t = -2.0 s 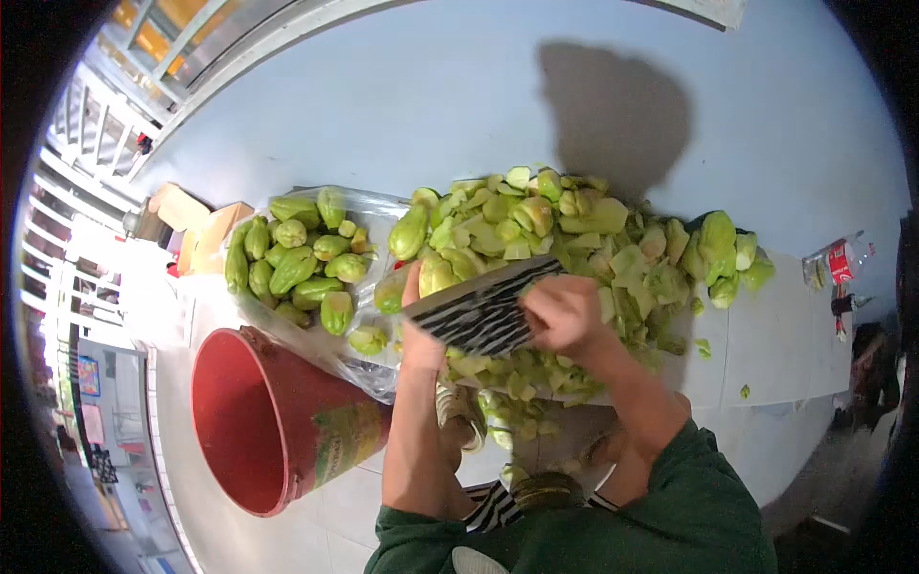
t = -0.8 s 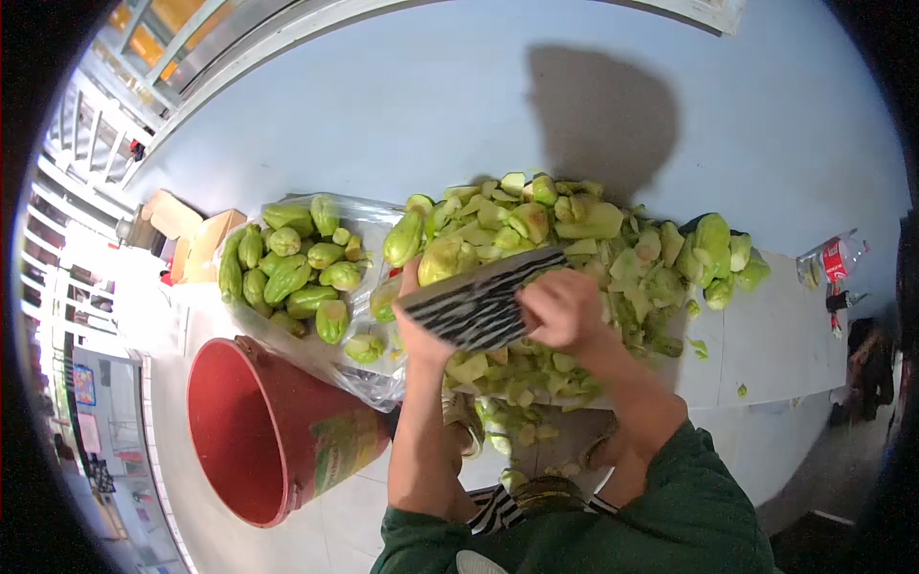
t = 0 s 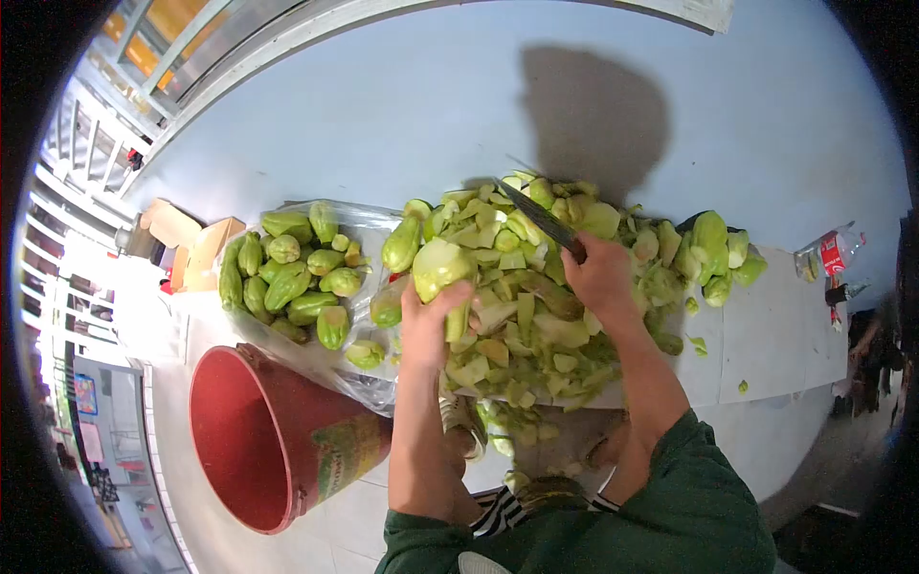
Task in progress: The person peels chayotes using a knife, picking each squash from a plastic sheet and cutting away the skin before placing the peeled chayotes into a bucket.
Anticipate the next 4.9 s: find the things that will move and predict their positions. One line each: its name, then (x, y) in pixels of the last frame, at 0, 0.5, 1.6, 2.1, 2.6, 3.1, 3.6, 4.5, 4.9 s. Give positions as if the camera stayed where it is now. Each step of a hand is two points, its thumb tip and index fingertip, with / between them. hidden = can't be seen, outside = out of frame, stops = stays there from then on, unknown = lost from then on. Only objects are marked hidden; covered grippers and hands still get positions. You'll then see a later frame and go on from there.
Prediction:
cleaver with striped blade: (543, 220) (527, 232) (821, 229) (789, 217) (737, 198) (687, 192) (521, 317) (493, 333) (491, 339)
green chayote: (442, 276) (440, 284) (694, 238) stops
green chayote: (287, 286) (287, 286) (287, 286) (287, 286) (286, 274) (282, 283) (370, 328) (459, 284) (457, 286)
left hand: (463, 279)/(451, 261) (415, 275)/(440, 254) (702, 255)/(688, 217) (572, 243)/(558, 221) (304, 297)/(277, 276) (296, 293)/(263, 275) (340, 328)/(363, 304) (463, 314)/(461, 281) (463, 318)/(457, 292)
right hand: (563, 252)/(574, 245) (547, 262)/(559, 254) (800, 246)/(793, 258) (773, 225)/(767, 243) (719, 211)/(713, 230) (672, 215)/(674, 229) (542, 343)/(554, 331) (532, 339)/(541, 330) (533, 341)/(541, 335)

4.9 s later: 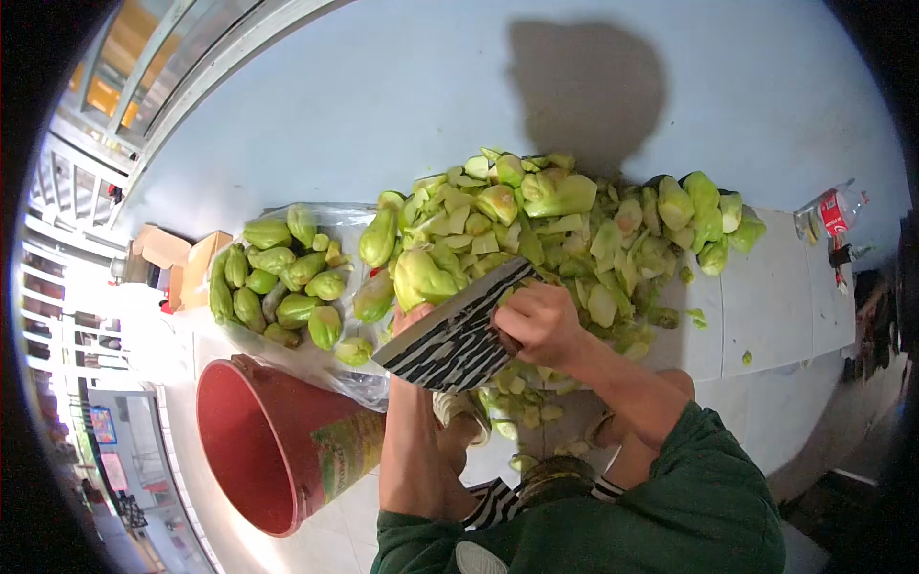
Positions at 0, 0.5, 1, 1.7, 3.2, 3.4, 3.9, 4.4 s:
cleaver with striped blade: (457, 333) (470, 308) (490, 224) (462, 286) (442, 316) (486, 258) (532, 208) (461, 283)
green chayote: (427, 278) (428, 282) (458, 319) (397, 277) (414, 269) (418, 280) (418, 293) (414, 273)
left hand: (432, 312)/(426, 285) (416, 312)/(427, 294) (454, 336)/(449, 283) (432, 295)/(399, 259) (432, 279)/(402, 251) (457, 300)/(408, 253) (437, 293)/(421, 267) (460, 309)/(430, 264)
right hand: (503, 331)/(509, 325) (518, 309)/(527, 307) (521, 253)/(534, 247) (504, 295)/(509, 285) (484, 318)/(493, 314) (503, 284)/(514, 278) (523, 248)/(534, 247) (506, 297)/(512, 278)

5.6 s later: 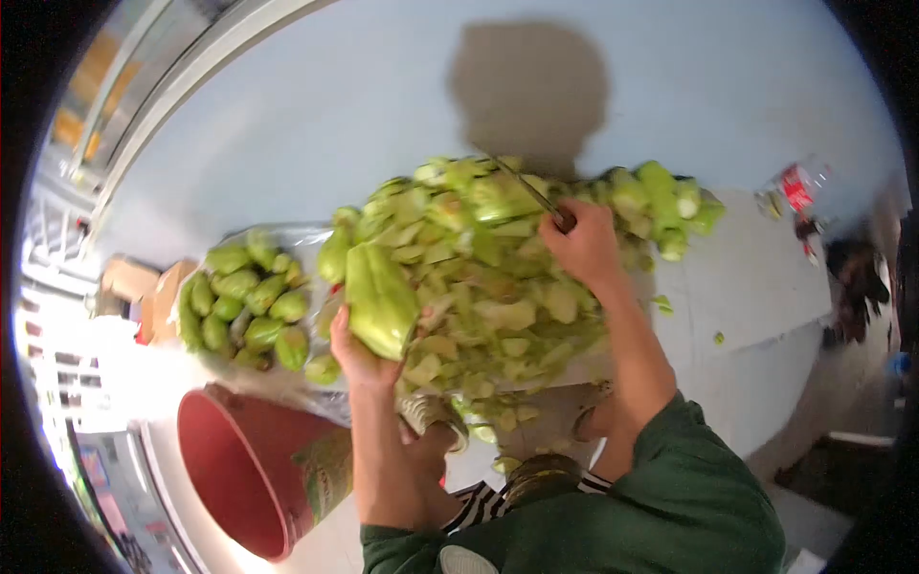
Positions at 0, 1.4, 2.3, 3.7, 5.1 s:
cleaver with striped blade: (527, 188) (763, 179) (564, 255) (326, 372) (420, 265)
green chayote: (379, 298) (674, 241) (700, 258) stops
green chayote: (264, 333) (264, 333) (255, 330) (330, 315) (311, 322)
left hand: (333, 306)/(382, 271) (703, 270)/(710, 242) (270, 318)/(244, 346) (322, 333)/(320, 291) (297, 352)/(316, 288)
right hand: (546, 220)/(559, 223) (749, 198)/(749, 214) (574, 291)/(586, 295) (372, 398)/(358, 387) (453, 305)/(468, 292)

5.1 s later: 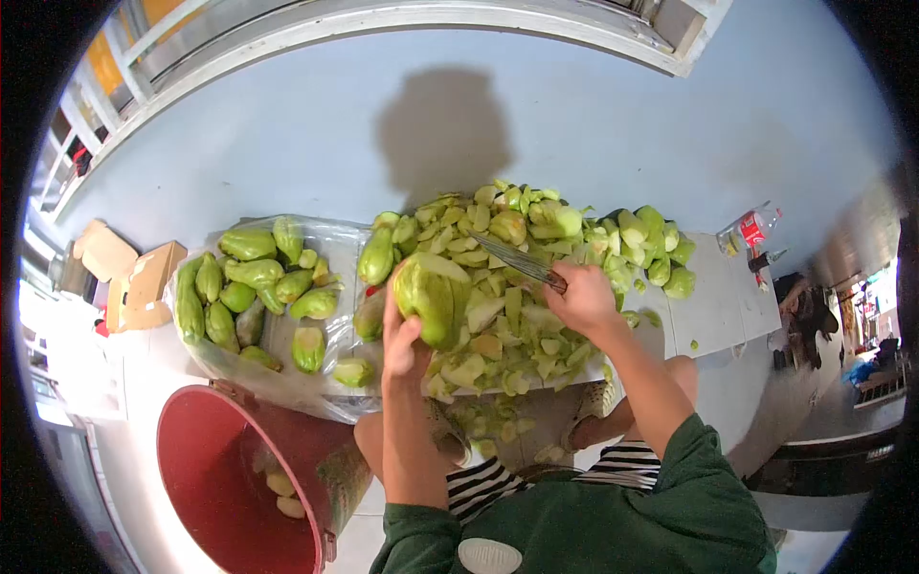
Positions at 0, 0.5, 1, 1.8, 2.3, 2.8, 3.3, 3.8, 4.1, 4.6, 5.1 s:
cleaver with striped blade: (517, 260) (455, 326) (433, 324) (475, 318) (460, 340) (596, 289) (719, 282) (734, 275) (721, 271) (677, 266) (567, 296)
green chayote: (429, 297) (435, 291) (423, 293) (435, 298) (447, 304) (435, 325) (601, 302) (659, 267) (657, 268) (651, 276) (651, 276)
green chayote: (376, 255) (376, 255) (376, 255) (376, 255) (376, 255) (376, 255) (376, 255) (376, 255) (376, 255) (363, 250) (342, 263)
left hand: (427, 321)/(426, 268) (442, 297)/(416, 269) (428, 303)/(405, 275) (454, 334)/(437, 300) (468, 342)/(432, 299) (406, 334)/(442, 300) (615, 319)/(592, 295) (659, 288)/(662, 256) (662, 296)/(663, 263) (375, 269)/(353, 241) (335, 273)/(350, 242)
right hand: (546, 292)/(555, 283) (500, 340)/(498, 330) (475, 329)/(480, 322) (520, 333)/(523, 322) (516, 352)/(511, 341) (591, 302)/(605, 311) (709, 288)/(709, 300) (719, 281)/(718, 297) (712, 277)/(710, 294) (670, 287)/(673, 300) (575, 319)/(583, 316)

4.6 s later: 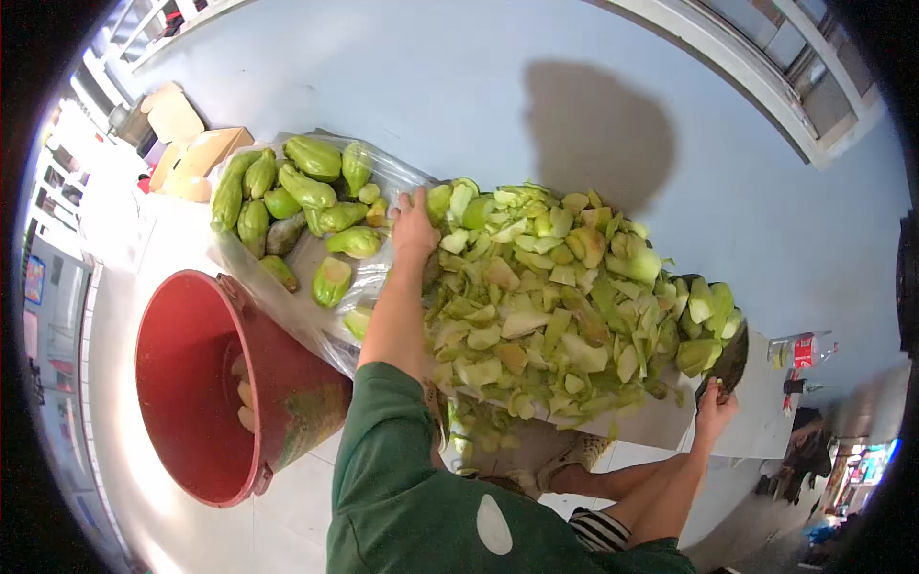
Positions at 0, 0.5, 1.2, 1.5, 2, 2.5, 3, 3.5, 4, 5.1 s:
cleaver with striped blade: (729, 360) (618, 346) (522, 285) (585, 305) (484, 348) (448, 380) (540, 339) (579, 303) (448, 380) (556, 326)
green chayote: (428, 207) (397, 211) (444, 291) (450, 282) (441, 292) (455, 321) (465, 322) (448, 305) (447, 308) (468, 340)
left hand: (433, 231)/(422, 194) (386, 219)/(416, 193) (458, 326)/(447, 260) (414, 273)/(439, 246) (461, 319)/(437, 268) (469, 341)/(445, 290) (485, 353)/(480, 309) (426, 312)/(444, 266) (433, 337)/(453, 309) (468, 361)/(489, 303)
right hand: (714, 378)/(710, 392) (615, 374)/(624, 374) (550, 335)/(563, 328) (599, 343)/(609, 341) (525, 386)/(538, 381) (490, 409)/(501, 408) (560, 369)/(570, 362) (594, 346)/(603, 341) (497, 413)/(507, 411) (582, 369)/(595, 361)

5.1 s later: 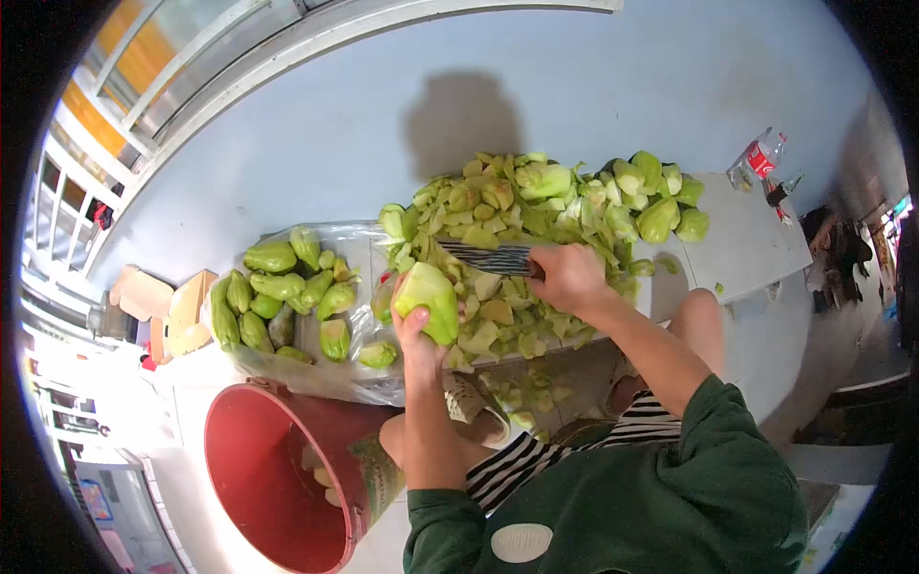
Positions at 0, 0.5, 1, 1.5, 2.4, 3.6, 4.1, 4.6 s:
cleaver with striped blade: (491, 258) (554, 229) (707, 223) (727, 212) (672, 215) (586, 255) (579, 264) (558, 268)
green chayote: (428, 301) (420, 274) (611, 241) (676, 183) (633, 176) hidden hidden hidden
green chayote: (316, 288) (316, 288) (316, 288) (316, 288) (316, 288) (316, 288) (317, 290) (333, 271)
left hand: (426, 309)/(428, 269) (381, 270)/(406, 252) (631, 251)/(601, 233) (696, 197)/(679, 177) (383, 293)/(361, 283) (376, 291)/(362, 279) (327, 299)/(306, 288) (311, 271)/(330, 246)
right hand: (531, 277)/(539, 266) (565, 253)/(577, 259) (695, 226)/(697, 236) (722, 219)/(722, 227) (668, 224)/(674, 235) (584, 281)/(591, 288) (579, 287)/(587, 293) (567, 301)/(576, 308)

